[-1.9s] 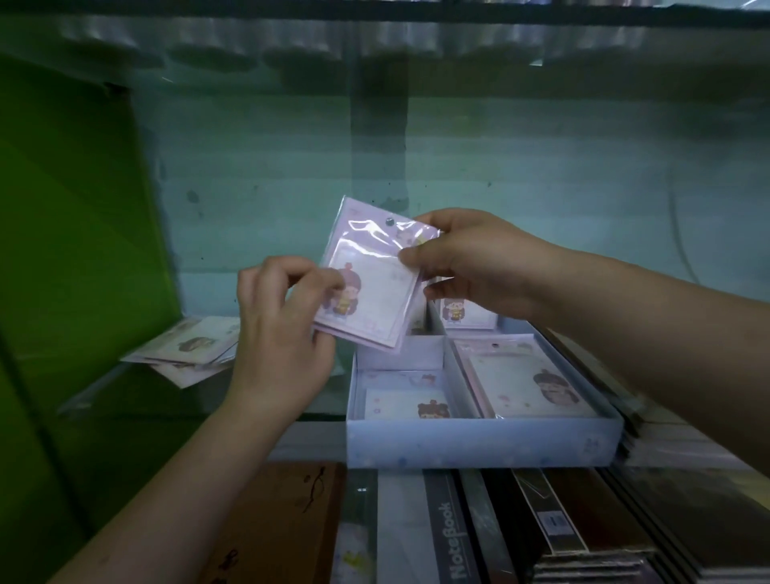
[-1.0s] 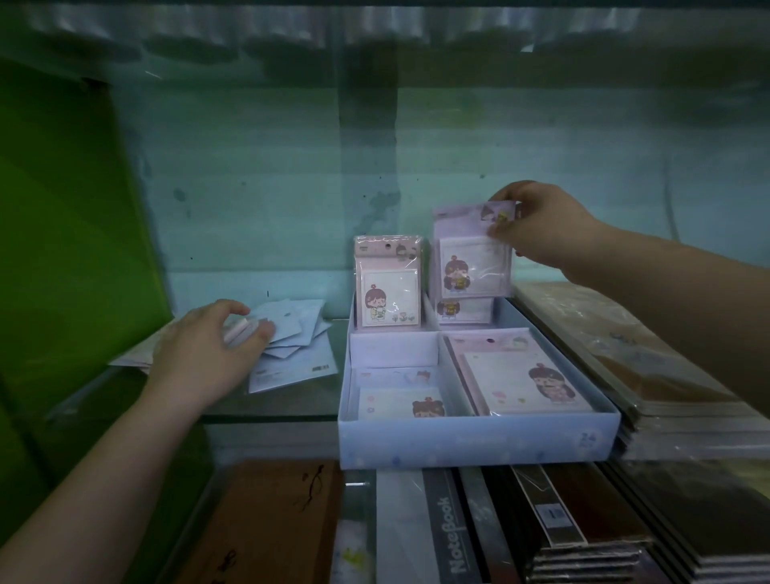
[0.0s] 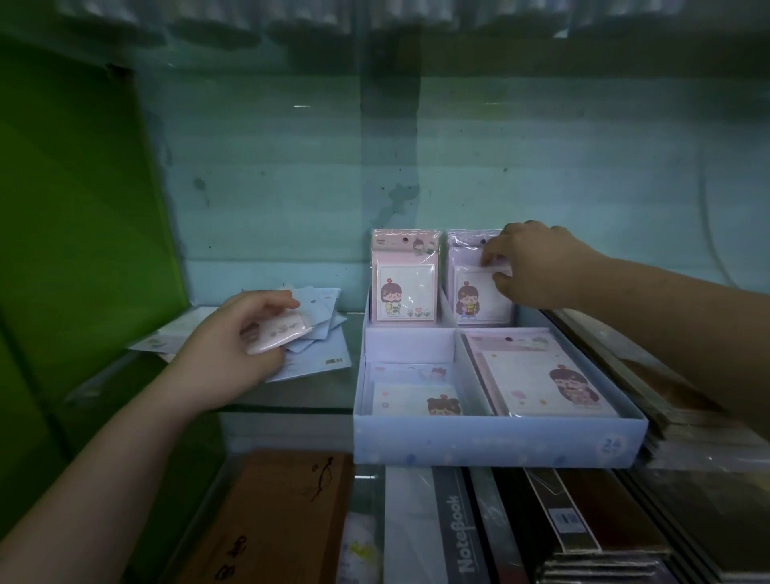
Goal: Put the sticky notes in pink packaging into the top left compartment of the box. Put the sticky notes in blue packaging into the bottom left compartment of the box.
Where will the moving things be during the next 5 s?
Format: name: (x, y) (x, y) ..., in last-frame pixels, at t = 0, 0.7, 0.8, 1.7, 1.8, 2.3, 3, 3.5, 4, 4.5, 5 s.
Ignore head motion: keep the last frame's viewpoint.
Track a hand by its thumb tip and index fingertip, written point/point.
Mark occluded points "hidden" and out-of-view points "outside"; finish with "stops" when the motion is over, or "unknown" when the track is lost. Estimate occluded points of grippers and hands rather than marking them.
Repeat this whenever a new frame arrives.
purple sticky note pack: (479, 279) (493, 304) stops
pink sticky note pack: (278, 331) (386, 257) (404, 264) (438, 248) (443, 246) (406, 250) (400, 281) (390, 283) stops
blue sticky note pack: (307, 306) (307, 306) (307, 306) (307, 306) (307, 306) (307, 306) (309, 308) (296, 268) (328, 283) (431, 303) (418, 351)
left hand: (286, 355)/(302, 310) (362, 280)/(380, 281) (397, 287)/(413, 296) (342, 300)/(333, 309) (337, 308)/(329, 312) (330, 322)/(307, 308) (294, 318)/(305, 289) (261, 251)/(288, 242) (283, 220)/(312, 230) (310, 258)/(327, 253) (258, 324)/(257, 316)
right hand: (497, 274)/(482, 259) (425, 218)/(419, 266) (417, 214)/(409, 253) (462, 221)/(451, 220) (468, 220)/(461, 209) (432, 219)/(430, 210) (427, 282)/(413, 256) (350, 256)/(351, 264) (364, 215)/(359, 225) (451, 244)/(445, 247) (445, 300)/(445, 303)

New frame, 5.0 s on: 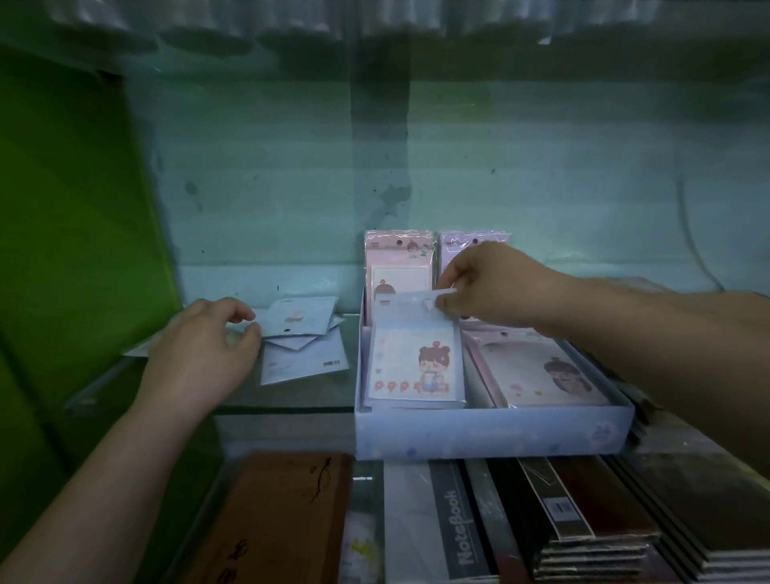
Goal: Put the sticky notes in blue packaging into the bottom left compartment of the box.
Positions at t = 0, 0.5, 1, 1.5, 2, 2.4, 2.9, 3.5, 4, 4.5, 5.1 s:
blue sticky note pack: (415, 348) (412, 385) stops
purple sticky note pack: (144, 346) (205, 328) (217, 318) (230, 269) (354, 301) (416, 233) (470, 275) (469, 278) (457, 256) stops
blue sticky note pack: (297, 315) (297, 315) (297, 315) (297, 315) (297, 315) (297, 315) (297, 315) (297, 315) (300, 317) (298, 276) (371, 292)
left hand: (255, 327)/(254, 319) (228, 342)/(191, 323) (206, 311)/(203, 322) (178, 217)/(180, 221) (320, 251)/(336, 224) (313, 239)/(315, 203) (266, 282)/(270, 271) (301, 334)/(269, 314) (301, 303)/(309, 302) (278, 236)/(289, 234) (315, 233)/(327, 247)
right hand: (439, 298)/(439, 301) (415, 362)/(416, 323) (406, 338)/(405, 315) (412, 283)/(413, 292) (375, 252)/(370, 265) (444, 204)/(438, 194) (481, 243)/(485, 242) (507, 275)/(510, 234) (477, 266)/(473, 224) (386, 239)/(386, 237) (402, 244)/(406, 245)

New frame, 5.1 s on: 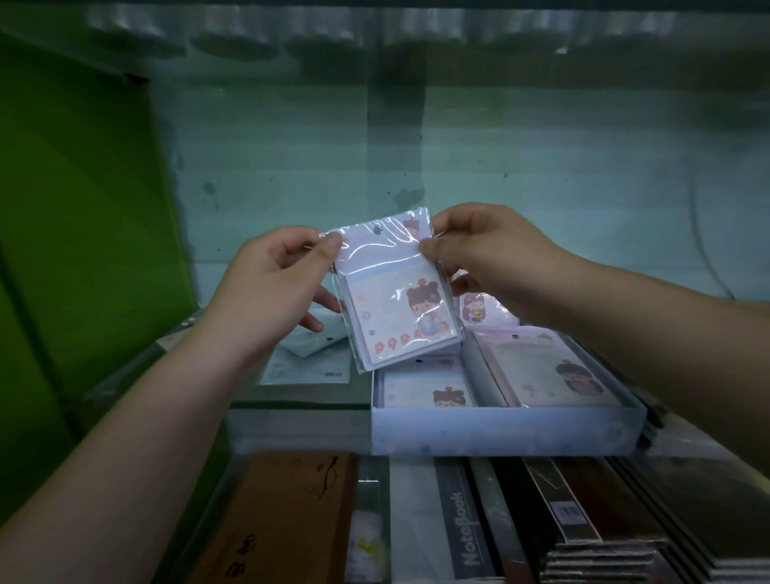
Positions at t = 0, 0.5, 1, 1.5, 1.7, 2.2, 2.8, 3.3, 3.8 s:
blue sticky note pack: (395, 289) (454, 335) (439, 372) (425, 381) (423, 384) (423, 384) (423, 384) hidden hidden
blue sticky note pack: (310, 341) (310, 341) (316, 330) (319, 306) (325, 283) (363, 273) (435, 314) (425, 359) (425, 380)
blue sticky note pack: (306, 366) (306, 366) (306, 366) (306, 366) (306, 366) (306, 366) (306, 366) (306, 366) (327, 341)
left hand: (333, 233)/(344, 247) (335, 324)/(325, 304) (328, 343)/(312, 322) (308, 275)/(305, 288) (297, 237)/(304, 247) (319, 205)/(334, 221) (344, 340)/(338, 324) (364, 376)/(348, 332) (335, 309)/(321, 309)
right hand: (416, 245)/(421, 246) (462, 288)/(468, 296) (450, 344)/(461, 335) (419, 355)/(434, 349) (413, 306)/(418, 306) (408, 225)/(402, 223) (460, 262)/(456, 275) (455, 325)/(460, 335) (437, 365)/(440, 354)

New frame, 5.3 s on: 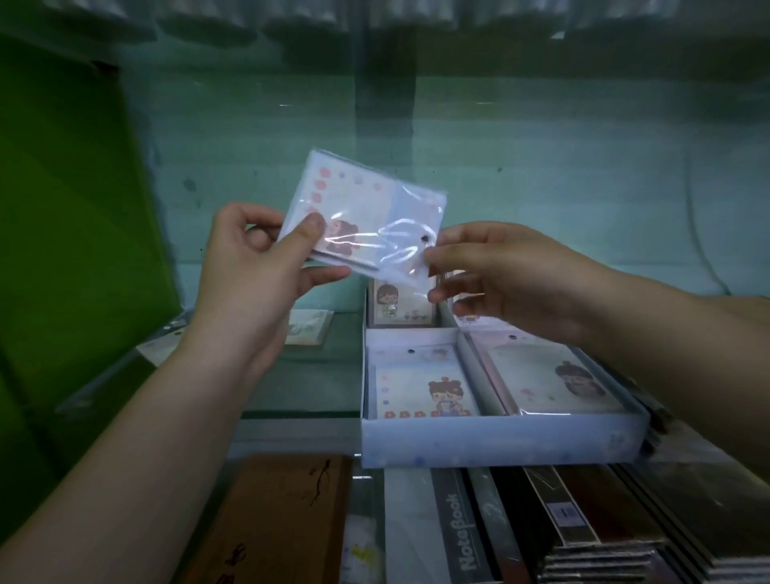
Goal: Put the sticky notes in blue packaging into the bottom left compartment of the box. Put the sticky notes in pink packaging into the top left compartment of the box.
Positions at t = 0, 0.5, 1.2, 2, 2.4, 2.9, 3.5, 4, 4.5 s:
blue sticky note pack: (365, 220) (395, 247) (428, 370) (424, 381) stops
pink sticky note pack: (164, 344) (164, 344) (164, 344) (210, 354) (213, 336) (305, 267) (412, 264) (401, 253) (404, 276)
left hand: (316, 218)/(284, 219) (379, 281)/(328, 188) (278, 327)/(280, 327) (237, 337)/(186, 315) (233, 318)/(201, 278) (284, 211)/(271, 185) (369, 195)/(363, 182) (254, 296)/(253, 297) (297, 324)/(250, 309)
right hand: (421, 255)/(413, 259) (438, 226)/(443, 226) (432, 317)/(427, 311) (436, 340)/(432, 346) (438, 311)/(429, 321) (419, 259)/(414, 248) (439, 209)/(438, 213) (433, 216)/(434, 214) (438, 236)/(437, 239)

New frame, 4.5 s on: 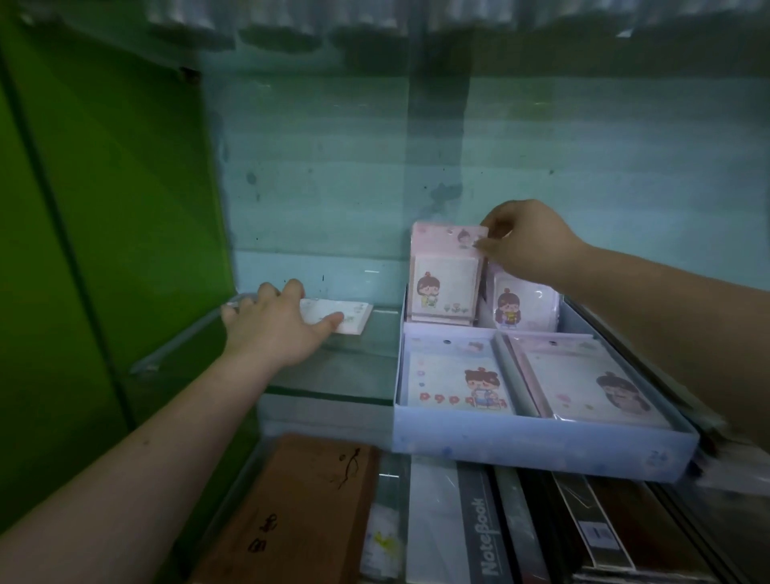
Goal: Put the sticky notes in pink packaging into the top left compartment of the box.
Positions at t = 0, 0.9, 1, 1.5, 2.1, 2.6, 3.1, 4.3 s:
pink sticky note pack: (333, 317) (343, 329) (338, 333) (348, 331) (349, 317) (426, 247) (499, 264) (446, 279)
left hand: (338, 313)/(296, 296) (368, 335)/(326, 316) (359, 338)/(327, 302) (361, 314)/(304, 294) (352, 314)/(314, 277) (409, 196)/(390, 182) (410, 221)/(426, 232) (366, 317)/(360, 327)
right hand: (482, 237)/(481, 239) (485, 277)/(471, 274) (485, 278)/(473, 274) (490, 278)/(479, 278) (512, 269)/(502, 277) (487, 204)/(473, 223) (521, 229)/(509, 240) (475, 302)/(478, 251)

